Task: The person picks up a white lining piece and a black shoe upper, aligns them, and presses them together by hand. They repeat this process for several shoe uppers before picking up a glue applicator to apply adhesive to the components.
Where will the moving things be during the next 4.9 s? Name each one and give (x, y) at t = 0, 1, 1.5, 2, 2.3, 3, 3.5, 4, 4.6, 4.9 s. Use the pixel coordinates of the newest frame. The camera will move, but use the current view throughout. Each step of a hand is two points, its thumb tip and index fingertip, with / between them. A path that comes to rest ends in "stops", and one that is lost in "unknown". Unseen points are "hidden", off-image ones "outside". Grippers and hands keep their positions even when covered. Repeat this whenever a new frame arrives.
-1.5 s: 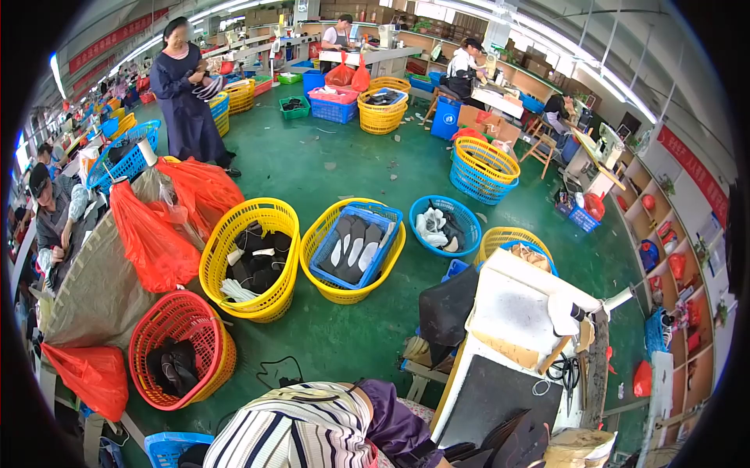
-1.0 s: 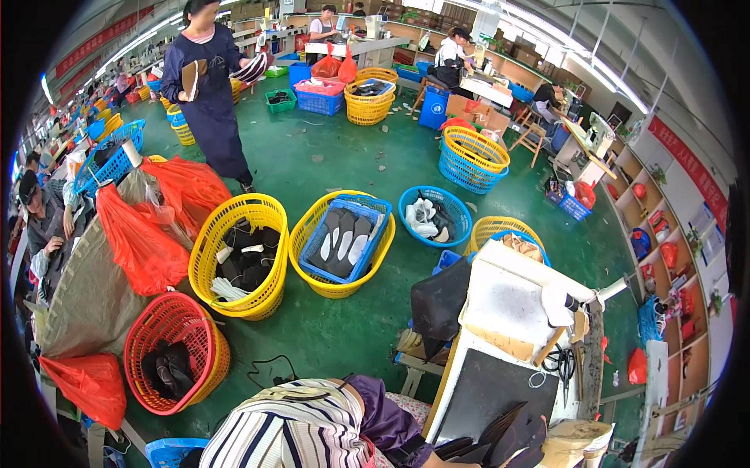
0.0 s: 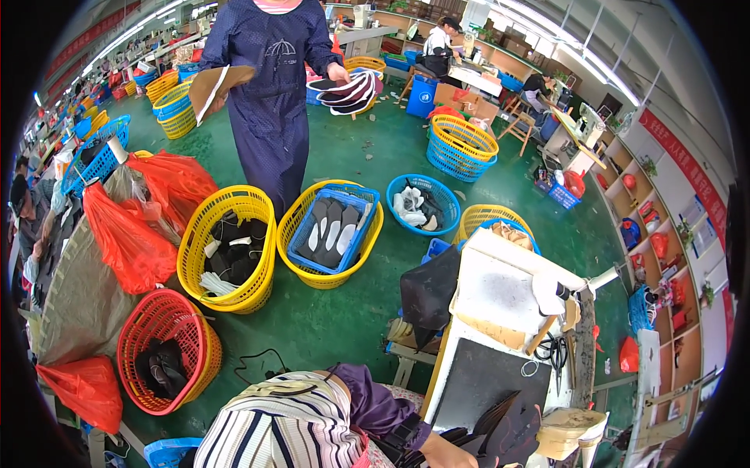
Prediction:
white serrated lining piece: hidden outside outside (475, 467) outside outside outside outside outside outside

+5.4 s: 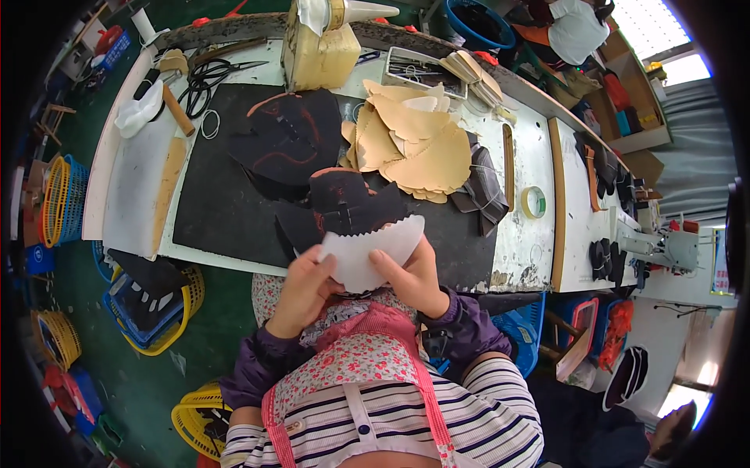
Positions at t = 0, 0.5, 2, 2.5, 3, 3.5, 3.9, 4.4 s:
white serrated lining piece: (369, 252) (348, 255) (352, 271) (352, 271) hidden hidden hidden hidden
black shoe upper: (287, 139) (287, 139) (293, 144) (291, 136) (338, 220) (357, 224) (351, 227) (356, 234)
left hand: (338, 267)/(343, 255) (322, 256)/(308, 271) (299, 210)/(295, 185) (292, 175)/(294, 151) (333, 285)/(344, 256) (360, 284)/(365, 253) (366, 273)/(364, 245) (377, 205)/(379, 179)
right hand: (377, 250)/(380, 243) (371, 248)/(380, 245) (368, 187)/(380, 157) (366, 187)/(380, 157) (373, 182)/(379, 158) (374, 178)/(378, 164) (367, 174)/(372, 161) (388, 166)/(396, 163)

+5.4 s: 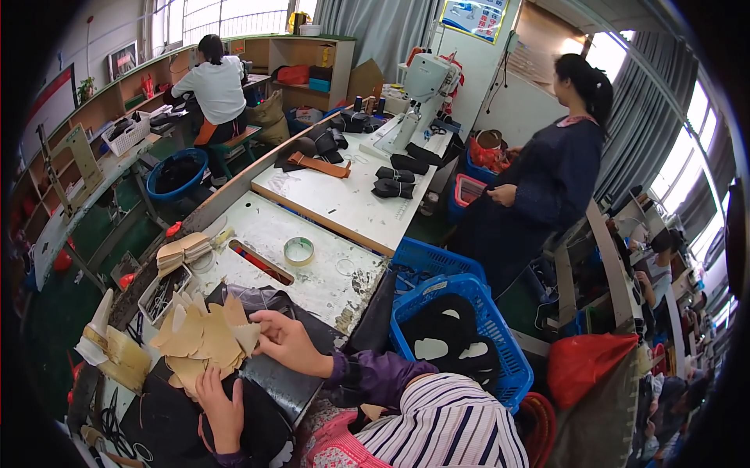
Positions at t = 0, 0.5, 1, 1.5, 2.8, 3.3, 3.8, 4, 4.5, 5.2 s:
white serrated lining piece: (246, 337) (254, 358) (276, 335) (304, 336) (272, 392) (258, 356) (272, 350) (266, 341) (229, 385) (276, 404)
black shoe upper: (248, 421) (248, 421) (248, 421) (248, 421) (237, 435) (243, 424) (240, 424) stops
left hand: (235, 384)/(216, 370) (258, 380)/(230, 353) (238, 368)/(231, 351) outside (285, 438)/(270, 435) (322, 441)/(309, 426) (297, 448)/(290, 442) (311, 445)/(307, 437) (268, 427)/(257, 425) (283, 456)/(276, 454)
right hand: (257, 339)/(251, 317) (261, 355)/(248, 335) (294, 319)/(290, 300) (325, 321)/(323, 317) (288, 413)/(283, 414) (284, 381)/(282, 383) (291, 372)/(292, 374) (283, 364)/(280, 365) (264, 412)/(262, 414) (280, 457)/(289, 451)

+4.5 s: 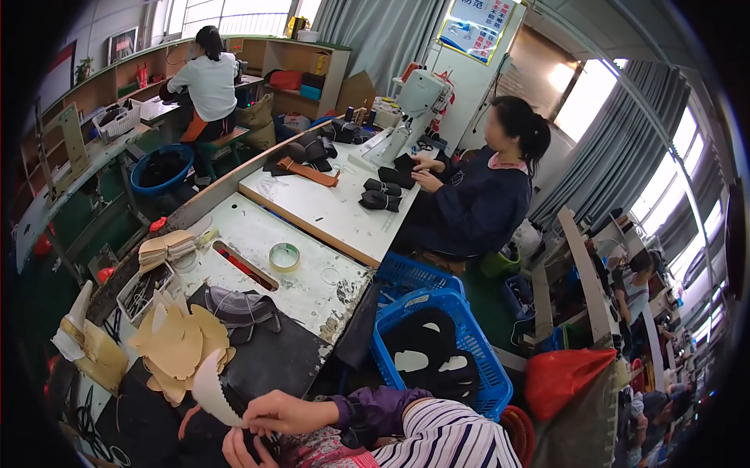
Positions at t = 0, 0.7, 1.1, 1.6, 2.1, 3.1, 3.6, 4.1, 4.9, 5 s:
white serrated lining piece: (212, 391) (259, 414) (257, 462) (263, 456) (240, 455) (246, 457) stops
black shoe upper: (143, 414) (143, 414) (143, 414) (143, 414) (143, 414) (143, 414) (143, 414) (143, 414) (141, 420) (154, 429)
left hand: (254, 436)/(243, 433) (269, 465)/(262, 464) outside/(247, 467) outside outside/(239, 466) outside outside outside (164, 440)/(152, 432) (173, 453)/(162, 446)
right hand: (251, 420)/(248, 422) (267, 467)/(276, 461) (266, 424)/(265, 423) (355, 405)/(349, 398) (252, 452)/(242, 445) (287, 410)/(294, 400) (223, 354)/(232, 350) (169, 363)/(165, 345) (237, 335)/(223, 328) (231, 355)/(221, 349)

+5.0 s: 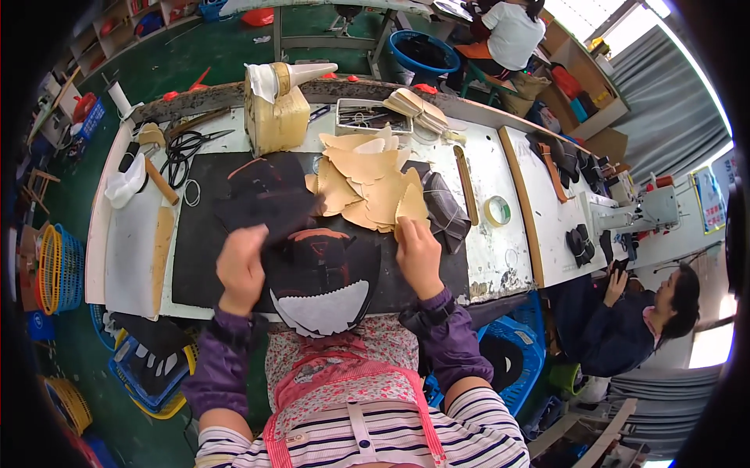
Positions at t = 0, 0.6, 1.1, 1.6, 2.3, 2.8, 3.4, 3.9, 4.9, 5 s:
white serrated lining piece: (411, 206) (410, 211) (410, 219) (385, 261) (364, 299) (368, 315) (359, 324) (325, 300) (323, 309) (323, 309)
black shoe upper: (270, 211) (316, 276) (318, 268) stops
black shoe upper: (265, 174) (265, 174) (265, 174) (265, 174) (265, 174) (265, 174) (265, 174) (265, 174) (260, 197) (260, 195)
left hand: (263, 242)/(264, 229) (318, 337)/(317, 327) (325, 355)/(322, 348) (374, 290)/(385, 274) (353, 333)/(351, 310) (367, 306)/(369, 297) (341, 333)/(354, 331) (299, 308)/(294, 313) (273, 230)/(268, 220) (274, 228)/(271, 217)
right hand: (402, 231)/(402, 219) (414, 235)/(418, 231) (413, 237)/(413, 236) (392, 282)/(387, 287) (375, 265)/(388, 276) (386, 303)/(395, 304) (399, 341)/(403, 325) (344, 307)/(343, 299) (388, 237)/(396, 235) (392, 236)/(399, 233)

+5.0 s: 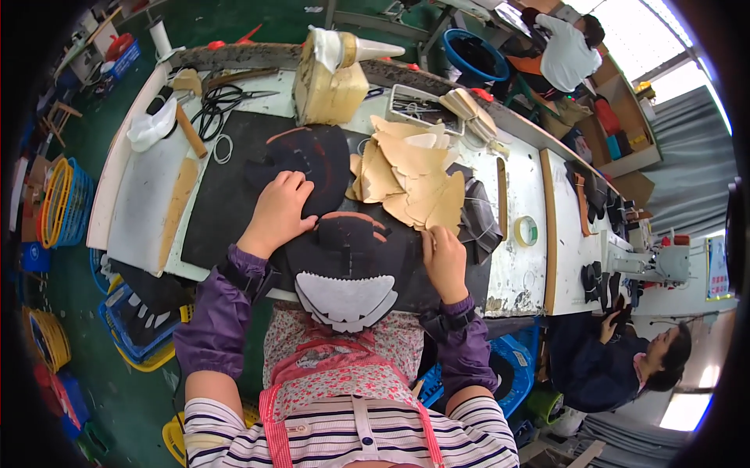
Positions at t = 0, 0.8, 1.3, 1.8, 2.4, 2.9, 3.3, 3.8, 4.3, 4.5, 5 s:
white serrated lining piece: (446, 206) (393, 249) (452, 276) (387, 305) (373, 283) (397, 275) (384, 270) (407, 279) (442, 296) (462, 288) (453, 284)
black shoe upper: (301, 164) (356, 265) (340, 251) stops
left hand: (310, 202)/(309, 190) (358, 303)/(362, 293) (364, 304)/(365, 294) (373, 292)/(377, 288) (317, 281)/(327, 262) (357, 279)/(356, 235) (322, 239)/(322, 220) (351, 280)/(340, 243) (364, 317)/(357, 266) (366, 319)/(371, 271) (367, 318)/(371, 281)
right hand: (427, 235)/(434, 234) (396, 283)/(392, 281) (377, 302)/(383, 305) (416, 305)/(426, 303) (399, 328)/(412, 301) (390, 290)/(402, 283) (415, 293)/(421, 283) (416, 288)/(425, 278) (427, 278)/(437, 276) (438, 274)/(442, 267) (429, 268)/(433, 257)

